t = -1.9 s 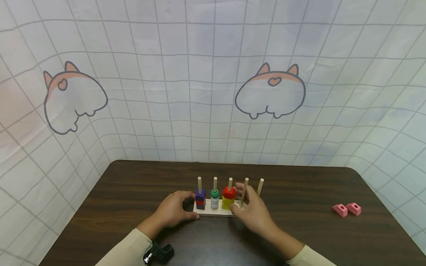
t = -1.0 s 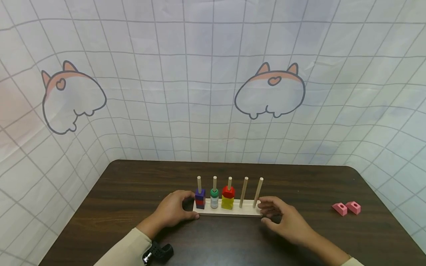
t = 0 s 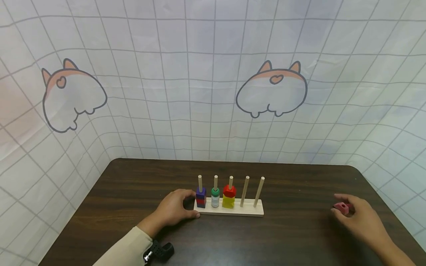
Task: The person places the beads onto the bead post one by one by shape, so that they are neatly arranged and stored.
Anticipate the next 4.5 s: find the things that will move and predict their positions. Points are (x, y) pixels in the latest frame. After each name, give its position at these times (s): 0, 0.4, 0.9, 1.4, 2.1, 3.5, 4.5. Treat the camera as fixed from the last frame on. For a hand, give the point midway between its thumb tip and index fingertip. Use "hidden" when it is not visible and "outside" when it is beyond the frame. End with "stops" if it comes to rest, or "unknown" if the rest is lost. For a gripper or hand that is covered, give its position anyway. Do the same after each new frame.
pink trapezoid bead: (341, 208) (341, 208) (337, 208) (324, 202) (285, 189) (257, 173) (246, 182)
right hand: (326, 201) (331, 203) (331, 203) (319, 200) (284, 187) (258, 173) (247, 180)

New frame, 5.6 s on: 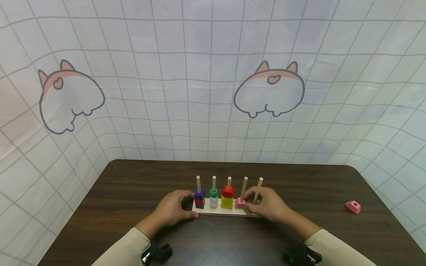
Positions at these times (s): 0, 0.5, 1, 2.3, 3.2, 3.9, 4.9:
pink trapezoid bead: (353, 207) (353, 207) (353, 207) (353, 206) (317, 196) (281, 182) (260, 174)
right hand: (243, 200) (243, 202) (271, 198) (347, 199) (313, 194) (280, 181) (261, 174)

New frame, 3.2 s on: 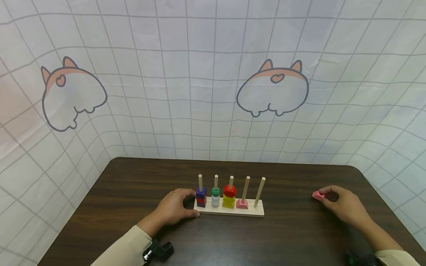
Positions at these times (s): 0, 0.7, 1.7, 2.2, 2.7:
pink trapezoid bead: (319, 196) (283, 181) (262, 173) (250, 175) hidden
right hand: (315, 194) (282, 181) (263, 173) (251, 175) unknown

